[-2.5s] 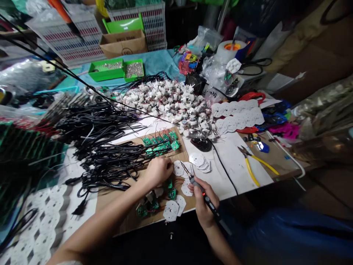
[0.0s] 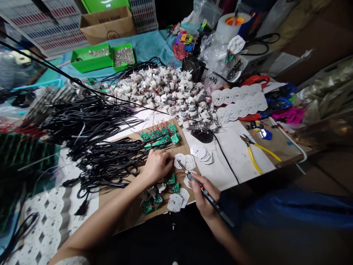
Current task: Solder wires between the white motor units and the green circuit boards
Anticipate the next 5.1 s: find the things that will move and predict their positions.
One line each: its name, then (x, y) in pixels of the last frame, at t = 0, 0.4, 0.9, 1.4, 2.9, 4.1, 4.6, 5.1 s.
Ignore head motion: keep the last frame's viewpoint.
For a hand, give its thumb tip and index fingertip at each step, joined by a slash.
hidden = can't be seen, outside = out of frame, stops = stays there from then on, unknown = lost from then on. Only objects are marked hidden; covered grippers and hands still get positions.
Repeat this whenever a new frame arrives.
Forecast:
soldering iron: (204, 191) (202, 190) (202, 190) (205, 188) (202, 183) (217, 175) (223, 161) (220, 167)
white octagonal plate: (180, 161) (180, 161) (180, 161) (180, 161) (179, 174) (184, 180) stops
left hand: (170, 159)/(170, 163) (170, 160)/(169, 163) (170, 160)/(169, 163) (171, 160)/(171, 163) (170, 174)/(171, 177) (154, 166)/(153, 160) (160, 166)/(162, 165) (166, 159)/(168, 160)
right hand: (194, 181)/(191, 174) (192, 179)/(189, 172) (192, 179)/(189, 173) (196, 179)/(193, 172) (196, 175)/(193, 165) (207, 164)/(206, 156) (211, 149)/(209, 145) (209, 155)/(207, 149)

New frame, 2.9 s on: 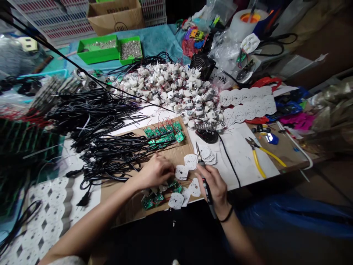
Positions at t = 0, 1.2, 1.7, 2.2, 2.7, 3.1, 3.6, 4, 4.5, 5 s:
soldering iron: (205, 183) (222, 176) (228, 162) (225, 168) (188, 174) (202, 189) (201, 189) (200, 188) (203, 188) (203, 187)
white octagonal plate: (181, 172) (186, 178) stops
left hand: (173, 172)/(173, 174) (157, 163)/(156, 157) (163, 163)/(165, 162) (169, 157)/(171, 158) (170, 157)/(170, 159) (171, 157)/(172, 159) (171, 156)/(172, 159) (171, 157)/(172, 159) (169, 159)/(170, 161) (172, 159)/(173, 161)
right hand: (199, 174)/(196, 165) (211, 164)/(211, 157) (216, 150)/(215, 145) (213, 155)/(212, 149) (187, 167)/(181, 159) (193, 179)/(193, 174) (190, 178)/(190, 173) (189, 178)/(188, 172) (194, 178)/(193, 172) (193, 178)/(193, 172)

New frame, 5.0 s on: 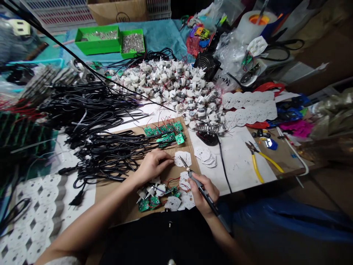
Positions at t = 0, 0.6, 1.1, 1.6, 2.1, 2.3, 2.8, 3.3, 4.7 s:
left hand: (172, 160)/(172, 162) (171, 156)/(170, 157) (170, 155)/(170, 158) (170, 156)/(170, 157) (170, 156)/(169, 158) (170, 151)/(168, 154) (173, 106)/(177, 101) (166, 112)/(163, 106) (126, 160)/(122, 162)

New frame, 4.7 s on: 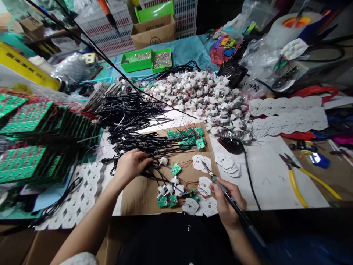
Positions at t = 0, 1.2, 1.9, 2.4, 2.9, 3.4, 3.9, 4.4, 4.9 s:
soldering iron: (229, 198) (229, 198) (228, 197) (230, 199) (230, 199) (225, 195) (222, 194) (219, 194) (225, 197)
left hand: (150, 157)/(147, 158) (146, 159)/(145, 159) (147, 159)/(147, 160) (177, 155)/(171, 159) (189, 161)/(188, 162) (189, 161)/(188, 164) (189, 161)/(188, 164) (189, 161)/(188, 164) (189, 160)/(189, 161)
right hand: (216, 184)/(216, 179) (215, 184)/(216, 179) (218, 186)/(217, 180) (218, 186)/(217, 180) (217, 185)/(216, 180) (211, 183)/(210, 178) (209, 182)/(208, 177) (208, 183)/(207, 177) (212, 184)/(212, 178)

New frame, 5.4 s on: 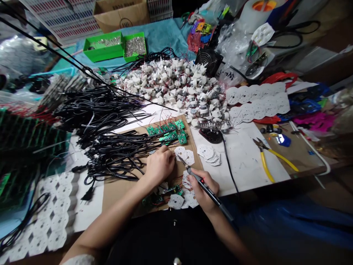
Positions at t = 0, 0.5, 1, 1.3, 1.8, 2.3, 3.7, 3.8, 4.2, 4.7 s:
soldering iron: (203, 185) (201, 185) (202, 185) (207, 185) (211, 187) (221, 188) (232, 160) (232, 161) (235, 165) (215, 186)
white octagonal plate: (181, 155) (181, 155) (181, 155) (181, 155) (180, 171) stops
left hand: (172, 156)/(171, 159) (172, 155)/(171, 158) (172, 155)/(172, 159) (173, 156)/(171, 160) (165, 160)/(167, 160) (164, 159)/(161, 155) (168, 160)/(171, 158) (172, 160)/(176, 158) (178, 153)/(181, 151) (176, 155)/(176, 156)
right hand: (192, 176)/(191, 170) (190, 175)/(189, 170) (191, 176)/(190, 170) (195, 177)/(195, 171) (199, 177)/(199, 171) (207, 175)/(208, 168) (219, 148)/(219, 145) (220, 148)/(220, 145) (221, 151)/(221, 148) (203, 176)/(203, 171)

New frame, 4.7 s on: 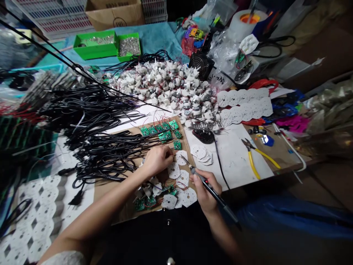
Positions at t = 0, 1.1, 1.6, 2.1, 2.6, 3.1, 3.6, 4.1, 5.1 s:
left hand: (170, 155)/(170, 157) (169, 156)/(170, 157) (169, 155)/(170, 156) (167, 157)/(169, 158) (166, 157)/(169, 159) (166, 158)/(169, 159) (163, 136)/(164, 137) (157, 104)/(156, 99) (153, 154)/(158, 152)

